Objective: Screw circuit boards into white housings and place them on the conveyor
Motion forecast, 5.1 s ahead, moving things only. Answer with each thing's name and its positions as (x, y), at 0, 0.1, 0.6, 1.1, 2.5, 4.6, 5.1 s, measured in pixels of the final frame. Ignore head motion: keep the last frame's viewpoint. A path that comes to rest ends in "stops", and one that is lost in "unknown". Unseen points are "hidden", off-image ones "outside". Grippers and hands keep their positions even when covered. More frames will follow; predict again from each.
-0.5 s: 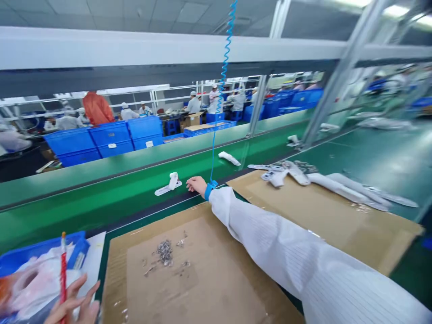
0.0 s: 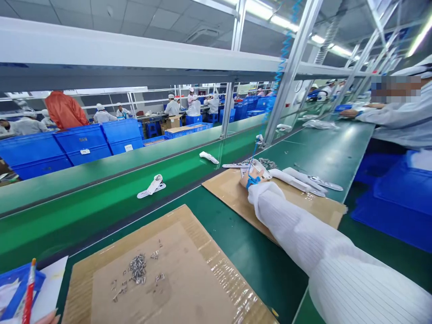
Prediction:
white plastic housing assembly: (227, 173) (224, 173) (206, 172) hidden outside (142, 196) (142, 196)
thin red brush: hidden hidden (35, 320) outside outside hidden hidden

